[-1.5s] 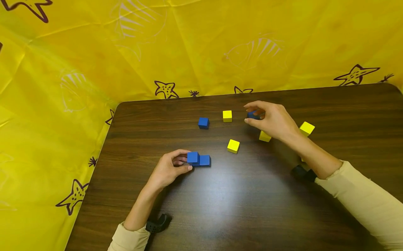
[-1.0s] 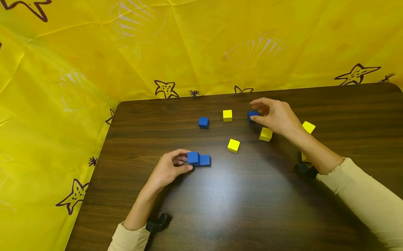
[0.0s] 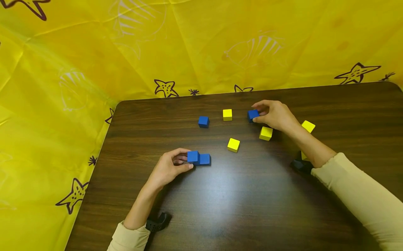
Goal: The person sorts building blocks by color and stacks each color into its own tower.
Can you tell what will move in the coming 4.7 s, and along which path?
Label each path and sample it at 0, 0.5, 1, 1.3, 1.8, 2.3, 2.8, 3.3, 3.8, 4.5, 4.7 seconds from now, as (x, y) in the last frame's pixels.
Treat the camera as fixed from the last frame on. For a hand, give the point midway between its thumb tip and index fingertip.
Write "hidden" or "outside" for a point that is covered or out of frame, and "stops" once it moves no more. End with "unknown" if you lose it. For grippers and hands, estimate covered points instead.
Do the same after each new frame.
blue cube block: (253, 115) (253, 116) (253, 115) (256, 112) (255, 112) (249, 116) (243, 123) (235, 130) (225, 137) (215, 145) (213, 147)
right hand: (252, 114) (251, 115) (251, 115) (253, 112) (251, 112) (245, 116) (238, 123) (231, 131) (221, 139) (211, 147) (209, 149)

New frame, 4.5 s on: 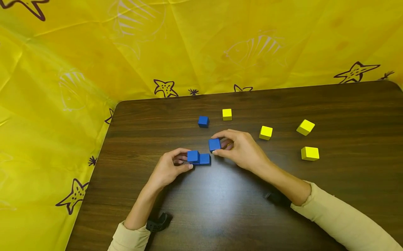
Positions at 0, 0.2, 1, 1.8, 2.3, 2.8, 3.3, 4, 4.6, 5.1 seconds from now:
blue cube block: (215, 145) (212, 147) (205, 153) stops
right hand: (211, 147) (208, 148) (201, 155) (199, 158) (199, 159) (199, 159) (198, 155) (199, 137) (201, 121) (201, 116)

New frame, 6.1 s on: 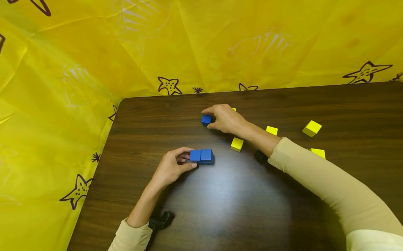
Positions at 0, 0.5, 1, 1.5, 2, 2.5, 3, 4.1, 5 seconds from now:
blue cube block: (207, 120) (205, 121) (205, 120) (204, 120) (202, 123) (203, 130) (202, 140) (199, 153) (199, 153)
right hand: (202, 119) (201, 121) (202, 120) (201, 121) (200, 124) (200, 130) (198, 141) (195, 154) (196, 154)

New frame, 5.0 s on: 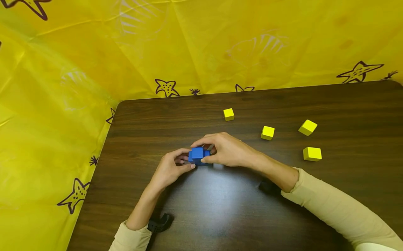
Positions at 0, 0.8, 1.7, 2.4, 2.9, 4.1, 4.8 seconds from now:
left hand: (192, 160) (193, 156) (211, 148) (235, 145) (244, 146) (241, 149) (239, 148)
right hand: (194, 155) (210, 146) (235, 137) (250, 138) (252, 142) (248, 146) (244, 149)

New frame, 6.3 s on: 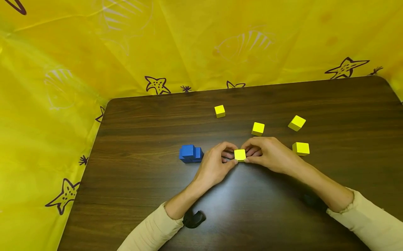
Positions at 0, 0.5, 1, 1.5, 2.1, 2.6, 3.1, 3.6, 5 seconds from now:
right hand: (242, 157) (240, 157) (240, 155) (256, 151) (271, 146) (287, 145) (297, 144) (302, 146) (300, 150)

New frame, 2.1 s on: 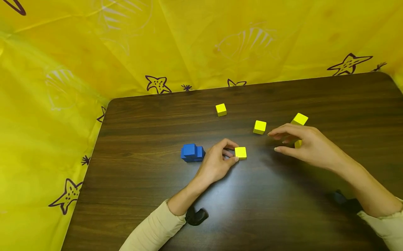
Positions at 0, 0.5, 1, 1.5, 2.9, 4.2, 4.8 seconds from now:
yellow cube block: (298, 144) (298, 144) (298, 144) (298, 144) (303, 148) (288, 148) (278, 148)
right hand: (273, 144) (290, 143) (299, 142) (304, 145) (302, 148) (286, 149) (276, 150)

